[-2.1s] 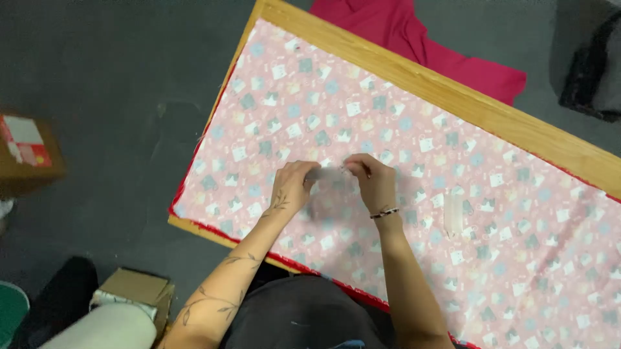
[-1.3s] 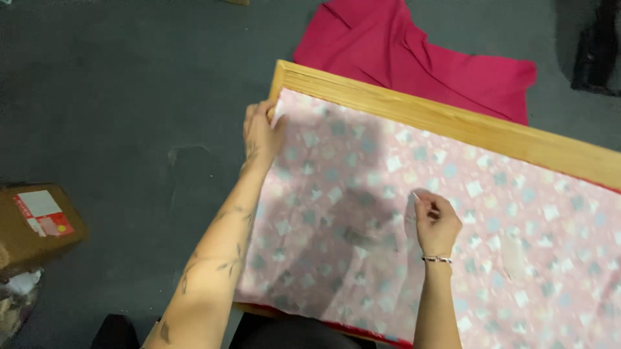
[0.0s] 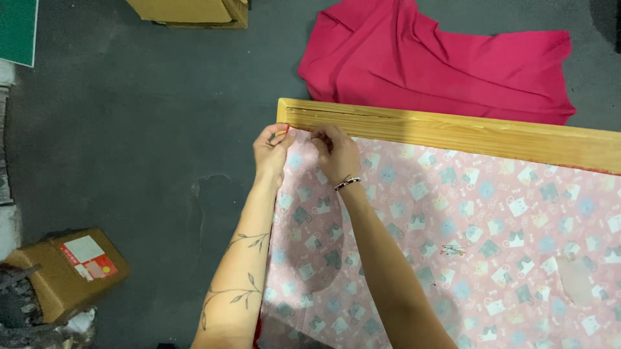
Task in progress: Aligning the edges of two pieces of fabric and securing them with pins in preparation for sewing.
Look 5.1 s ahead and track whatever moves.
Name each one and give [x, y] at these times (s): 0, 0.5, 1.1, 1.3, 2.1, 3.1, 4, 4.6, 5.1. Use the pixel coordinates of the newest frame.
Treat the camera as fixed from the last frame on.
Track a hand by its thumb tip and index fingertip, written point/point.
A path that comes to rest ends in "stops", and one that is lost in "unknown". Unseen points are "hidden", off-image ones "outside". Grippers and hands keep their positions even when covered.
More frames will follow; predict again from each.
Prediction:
pink cat-print fabric: [466, 252] [492, 271] [471, 274] [471, 274] [463, 275] [455, 270] [478, 296] [490, 267] [488, 265]
red backing fabric: [286, 130] outside outside outside outside outside outside outside outside
sewing pin: hidden hidden hidden [451, 254] [442, 310] outside hidden hidden hidden
sewing pin: hidden hidden hidden hidden hidden hidden hidden [405, 335] outside
left hand: [294, 131]/[286, 124] [290, 133]/[281, 124] [253, 224]/[248, 215] [234, 313]/[233, 305] outside [267, 347]/[266, 340] outside outside outside
right hand: [313, 141]/[311, 137] [346, 161]/[345, 140] [462, 259]/[458, 252] [456, 260]/[469, 254] [450, 316]/[444, 312] outside [444, 314]/[443, 306] [413, 339]/[411, 337] outside

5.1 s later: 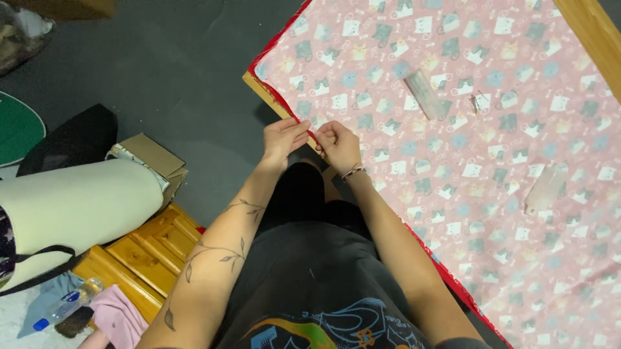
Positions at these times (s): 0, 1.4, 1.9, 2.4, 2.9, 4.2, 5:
pink cat-print fabric: [475, 145] [480, 157] [508, 176] [521, 185] [518, 178] stops
red backing fabric: [437, 267] [411, 236] [399, 230] [400, 225] [330, 150] [340, 154] [344, 159]
sewing pin: hidden hidden [470, 111] [398, 173] [364, 190] [371, 192] [365, 197]
left hand: [311, 122]/[300, 120] [308, 120]/[303, 121] [359, 161]/[351, 173] [355, 170]/[342, 165] [355, 172]/[345, 166] [357, 178]/[351, 179] [349, 143]/[335, 147]
right hand: [316, 132]/[318, 134] [317, 132]/[330, 124] [465, 120]/[465, 118] [400, 177]/[396, 175] [365, 192]/[367, 190] [371, 199]/[371, 197] [366, 206]/[368, 204]

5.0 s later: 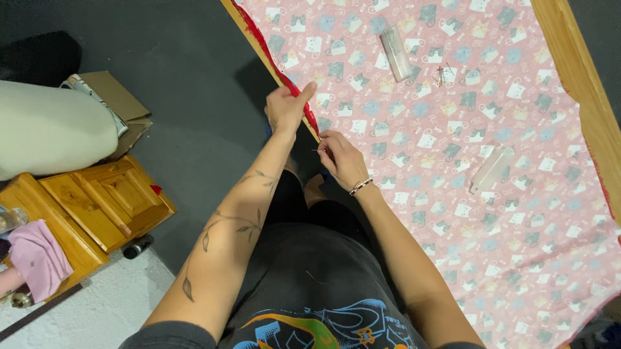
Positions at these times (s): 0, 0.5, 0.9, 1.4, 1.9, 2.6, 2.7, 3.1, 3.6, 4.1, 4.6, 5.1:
pink cat-print fabric: [466, 155] [466, 161] [467, 157] [469, 162] [467, 160] [466, 164] [466, 165] [465, 164] [470, 171] [475, 170] stops
red backing fabric: [310, 118] [315, 121] [327, 145] [316, 123] [306, 117] [303, 111] [303, 111] [301, 107] [333, 154] [395, 233] [397, 237] [375, 205]
sewing pin: [319, 142] [327, 133] [336, 136] [330, 146] [322, 145] [322, 145] [322, 145] [320, 141] hidden hidden hidden hidden
sewing pin: hidden hidden hidden hidden hidden hidden hidden hidden hidden hidden [434, 100] [362, 182]
left hand: [314, 89]/[301, 94] [297, 89]/[284, 82] [332, 122]/[317, 133] [322, 134]/[314, 132] [324, 126]/[314, 128] [320, 128]/[311, 127] [320, 128]/[311, 128] [319, 126]/[312, 127] [319, 128]/[315, 131] [357, 158]/[333, 175] [354, 177]/[342, 170] [353, 181]/[343, 175]
right hand: [319, 151]/[321, 150] [329, 138]/[329, 137] [337, 137]/[338, 137] [328, 148]/[331, 147] [321, 153]/[322, 152] [325, 151]/[326, 149] [325, 149]/[326, 148] [322, 144]/[322, 144] [330, 136]/[346, 134] [438, 87]/[438, 87] [441, 107]/[444, 101] [368, 186]/[365, 182]

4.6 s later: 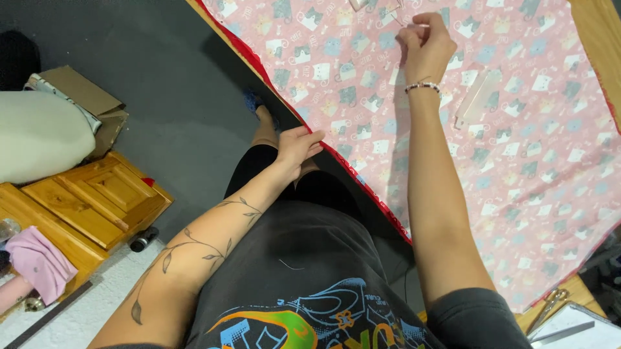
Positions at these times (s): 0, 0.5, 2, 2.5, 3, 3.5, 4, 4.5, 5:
pink cat-print fabric: [466, 111] [466, 111] [465, 119] [433, 88] [433, 88] [433, 88] [433, 88] outside outside
red backing fabric: [364, 187] [336, 155] [399, 227] outside outside outside outside outside [228, 2]
sewing pin: [400, 25] [333, 135] [328, 141] hidden hidden hidden hidden hidden hidden
sewing pin: hidden hidden hidden hidden [392, 25] outside outside outside outside
left hand: [324, 131]/[313, 128] [325, 137]/[316, 133] [324, 137]/[322, 136] [291, 140]/[289, 136] [118, 27]/[123, 21] outside outside outside outside
right hand: [409, 32]/[411, 23] [340, 139]/[336, 135] [331, 140]/[349, 141] [394, 31]/[413, 19] [397, 28]/[400, 25] outside outside outside outside

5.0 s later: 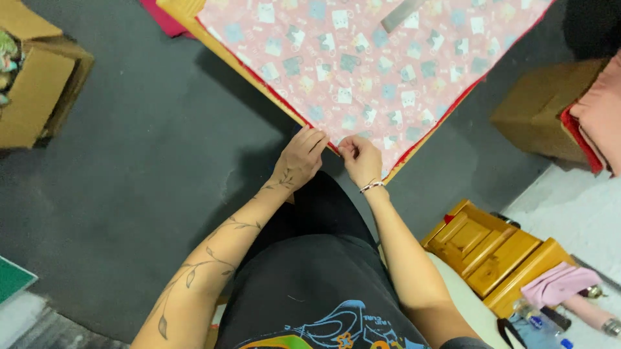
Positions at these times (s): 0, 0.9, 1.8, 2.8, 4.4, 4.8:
pink cat-print fabric: [378, 53] outside outside [361, 15] outside outside
red backing fabric: [456, 105] [464, 93] [464, 93] [441, 70] outside outside
sewing pin: hidden hidden [419, 78] [278, 96] hidden hidden
left hand: [321, 153]/[330, 138] [311, 133]/[314, 93] [251, 107]/[271, 89] [242, 96]/[257, 89] outside outside
right hand: [340, 150]/[340, 147] outside [419, 84]/[419, 82] [280, 100]/[279, 97] outside outside

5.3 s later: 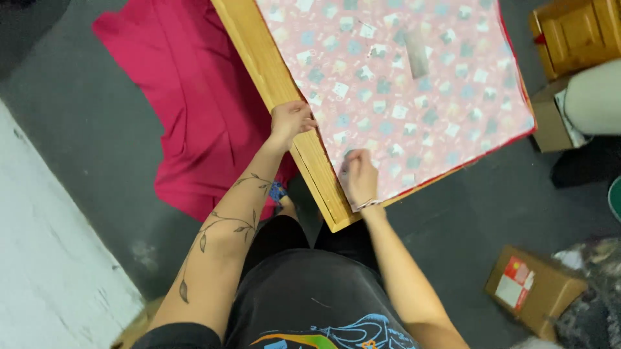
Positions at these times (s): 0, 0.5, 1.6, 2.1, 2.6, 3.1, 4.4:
pink cat-print fabric: [398, 73] [396, 69] outside outside outside outside [335, 10]
red backing fabric: [519, 82] [316, 120] outside outside outside outside [282, 20]
sewing pin: [346, 155] [343, 173] [301, 172] [310, 120] [322, 135] [316, 146] [326, 144]
left hand: [306, 106]/[302, 104] [302, 104]/[296, 101] [319, 105]/[314, 103] [298, 54]/[287, 58] [289, 43]/[279, 43] [284, 54]/[277, 55] [308, 107]/[314, 110]
right hand: [352, 159]/[350, 159] [340, 172]/[344, 173] [321, 174]/[316, 181] [321, 115]/[324, 139] [329, 133]/[333, 150] [321, 146]/[322, 163] [326, 146]/[329, 148]

